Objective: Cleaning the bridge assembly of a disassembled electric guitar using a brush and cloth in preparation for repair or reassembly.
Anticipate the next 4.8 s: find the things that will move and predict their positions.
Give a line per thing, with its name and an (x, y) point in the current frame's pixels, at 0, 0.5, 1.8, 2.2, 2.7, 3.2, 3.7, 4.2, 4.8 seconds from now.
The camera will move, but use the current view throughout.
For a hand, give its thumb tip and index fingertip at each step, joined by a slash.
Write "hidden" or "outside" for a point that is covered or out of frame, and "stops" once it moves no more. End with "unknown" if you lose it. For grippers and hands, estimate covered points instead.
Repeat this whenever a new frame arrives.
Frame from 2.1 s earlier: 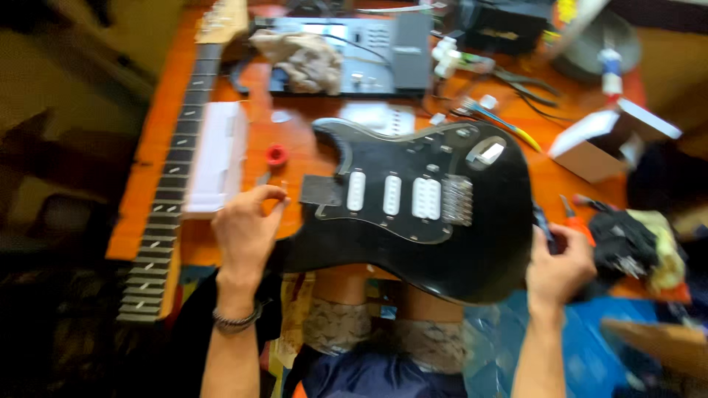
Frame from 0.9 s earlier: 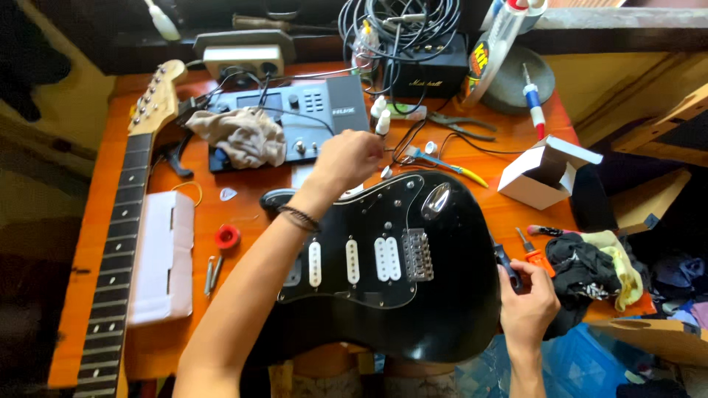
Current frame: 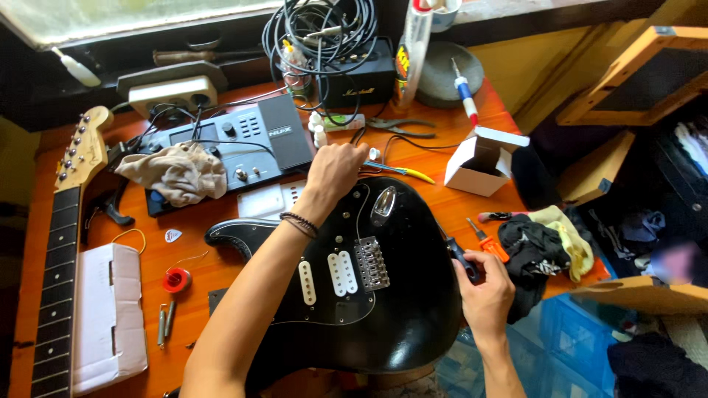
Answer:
chrome tremolo bridge assembly: (372, 263) (372, 263) hidden hidden (383, 277) (383, 281) (382, 279) (392, 268) (418, 290)
left hand: (350, 154)/(354, 160) (428, 53)/(408, 22) (408, 323)/(414, 240) (385, 303)/(391, 249) (380, 289)/(386, 249) (382, 306)/(402, 261) (382, 295)/(398, 266) (393, 289)/(395, 265) (415, 255)/(420, 272)
right hand: (457, 261)/(467, 258) (473, 260)/(476, 257) (482, 268)/(490, 264) (482, 268)/(490, 264) (483, 267)/(491, 262) (482, 266)/(492, 261) (482, 267)/(490, 261) (483, 265)/(491, 261) (416, 306)/(423, 300)

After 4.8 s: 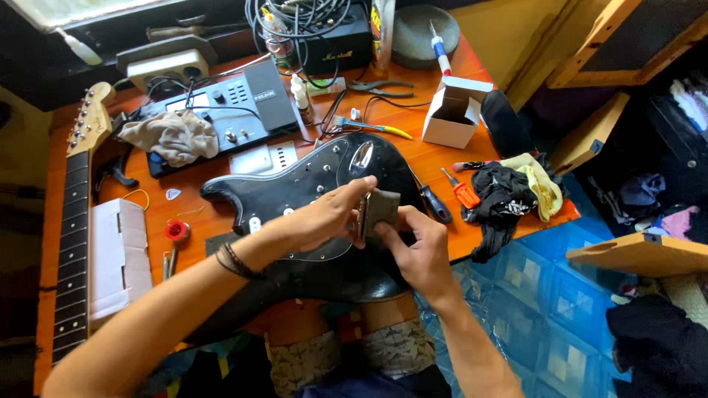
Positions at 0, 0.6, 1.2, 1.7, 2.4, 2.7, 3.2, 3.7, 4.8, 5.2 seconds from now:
chrome tremolo bridge assembly: (377, 213) (367, 217) (372, 246) (365, 275) (363, 278) (366, 276) (365, 282) (366, 285) (363, 290) (362, 281)
left hand: (372, 182)/(385, 205) (370, 239)/(365, 212) (347, 227)/(360, 211) (343, 254)/(352, 254) (344, 248)/(348, 249) (341, 253)/(345, 246) (344, 266)/(346, 257) (330, 270)/(349, 261) (334, 268)/(342, 267) (331, 260)/(343, 261)
right hand: (374, 225)/(382, 222) (378, 228)/(365, 227) (385, 251)/(372, 238) (381, 277)/(368, 266) (380, 280)/(364, 274) (383, 277)/(366, 259) (377, 288)/(370, 281) (381, 292)/(369, 283) (379, 293)/(374, 302) (378, 288)/(371, 287)

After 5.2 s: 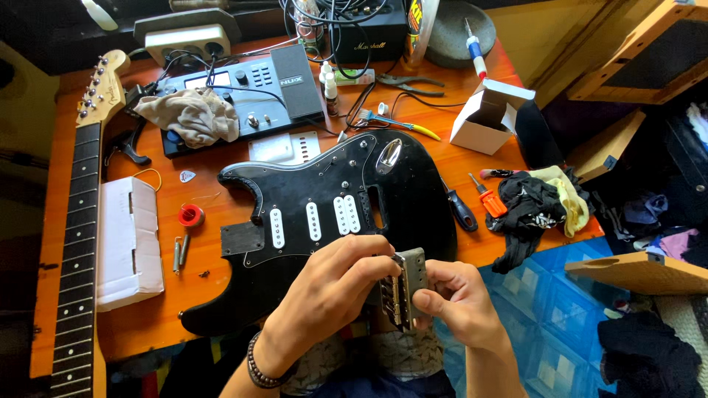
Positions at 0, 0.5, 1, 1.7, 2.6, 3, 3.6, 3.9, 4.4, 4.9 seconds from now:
chrome tremolo bridge assembly: (404, 287) (387, 287) (375, 281) (389, 258) (340, 250) (327, 251) (354, 276) (360, 279) (367, 285) (366, 291)
small teal-handled brush: (385, 119) (385, 119) (385, 119) (385, 119) (387, 119) (385, 118) (429, 213) (434, 247) (435, 255) (417, 263)
left hand: (378, 264)/(392, 267) (364, 270)/(373, 260) (349, 266)/(362, 262) (378, 282)/(368, 240) (339, 267)/(340, 228) (347, 271)/(329, 228) (381, 290)/(371, 256) (387, 295)/(380, 257) (391, 302)/(388, 260) (387, 310)/(389, 271)
right hand: (417, 295)/(403, 292) (397, 293)/(385, 292) (383, 289)/(374, 281) (387, 268)/(392, 270) (417, 123)/(417, 119) (404, 126)/(410, 126) (475, 223)/(473, 212) (478, 236)/(467, 236) (479, 245)/(466, 245) (449, 256)/(440, 258)

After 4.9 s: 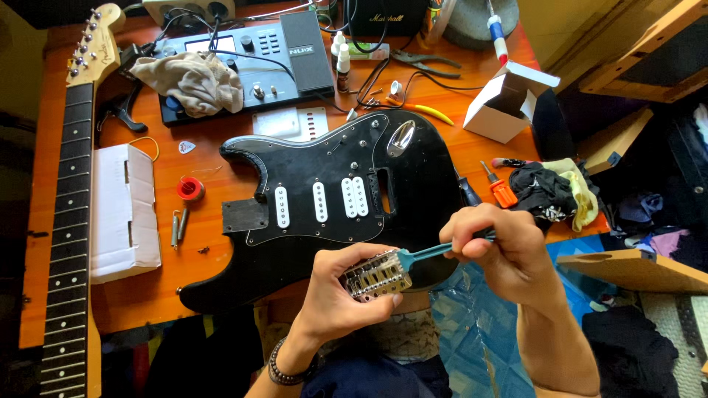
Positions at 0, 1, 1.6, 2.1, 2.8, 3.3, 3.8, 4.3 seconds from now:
chrome tremolo bridge assembly: (376, 276) (388, 284) (389, 285) (390, 286) (374, 248) (382, 249) (386, 254) (389, 256)
small teal-handled brush: (437, 251) (457, 260) (475, 270) (477, 277) (486, 222) (462, 225) (458, 233) (458, 232)
left hand: (397, 297)/(401, 257) (410, 304)/(413, 265) (405, 303)/(415, 263) (410, 304)/(418, 263) (399, 264)/(399, 226) (401, 265)/(405, 227) (406, 271)/(409, 232) (412, 273)/(414, 234)
right hand: (473, 246)/(459, 247) (484, 252)/(456, 265) (502, 270)/(477, 275) (489, 282)/(473, 280) (512, 222)/(479, 243) (489, 222)/(454, 236) (470, 228)/(444, 247) (480, 221)/(448, 241)

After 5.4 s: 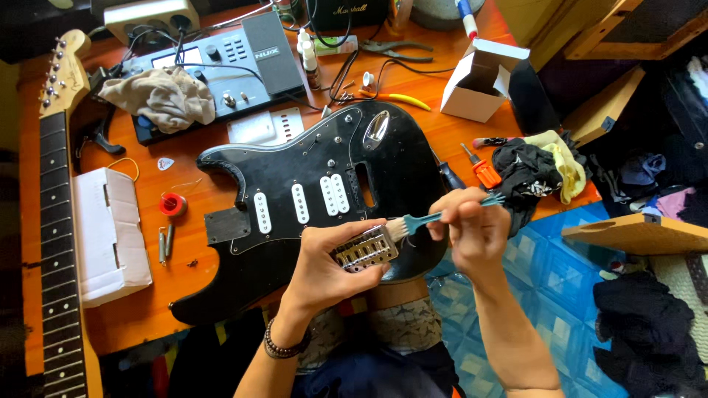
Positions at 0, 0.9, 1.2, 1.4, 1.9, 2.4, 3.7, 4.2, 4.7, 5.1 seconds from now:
chrome tremolo bridge assembly: (365, 249) (363, 228) (369, 238) (371, 236) (377, 239) (383, 239) (375, 226) stops
small teal-handled brush: (437, 217) (434, 251) (421, 245) (425, 248) (419, 253) (406, 262) (385, 258) (394, 249) (407, 251) (397, 266)
left hand: (388, 264)/(388, 220) (375, 230)/(374, 213) (359, 230)/(377, 222) (373, 248)/(378, 219) (368, 243)/(379, 224) (368, 240)/(384, 222) (366, 233)/(374, 218) (362, 234)/(374, 221) (369, 237)/(378, 224) (368, 240)/(374, 227)
right hand: (475, 205)/(446, 222) (455, 264)/(436, 259) (439, 249)/(420, 250) (448, 251)/(428, 252) (432, 265)/(420, 260) (408, 270)/(402, 270) (384, 269)/(375, 267) (397, 258)/(385, 254) (408, 254)/(400, 258) (398, 283)/(400, 276)

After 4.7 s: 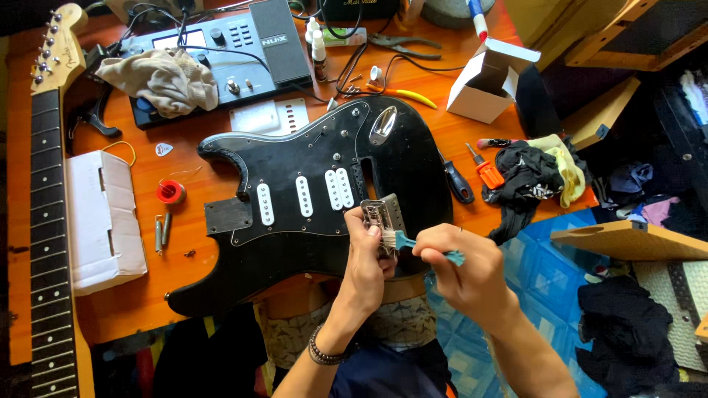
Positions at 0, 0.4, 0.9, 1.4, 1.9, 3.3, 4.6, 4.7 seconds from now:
chrome tremolo bridge assembly: (383, 221) (382, 220) (382, 217) (387, 223) (374, 204) (365, 196) (368, 189) (363, 185)
small teal-handled brush: (417, 245) (405, 261) (415, 257) (407, 258) (401, 242) (424, 245) (402, 225) (399, 226)
left hand: (374, 230)/(382, 218) (372, 233)/(378, 221) (377, 223)/(384, 211) (380, 235)/(384, 216) (369, 220)/(369, 205) (359, 214)/(361, 193) (370, 199)/(367, 190) (365, 195)/(363, 188)
right hand: (419, 248)/(409, 252) (406, 277)/(407, 270) (421, 276)/(412, 265) (406, 267)/(405, 267) (398, 261)/(389, 250) (430, 275)/(417, 258) (400, 239)/(389, 234) (397, 239)/(388, 236)

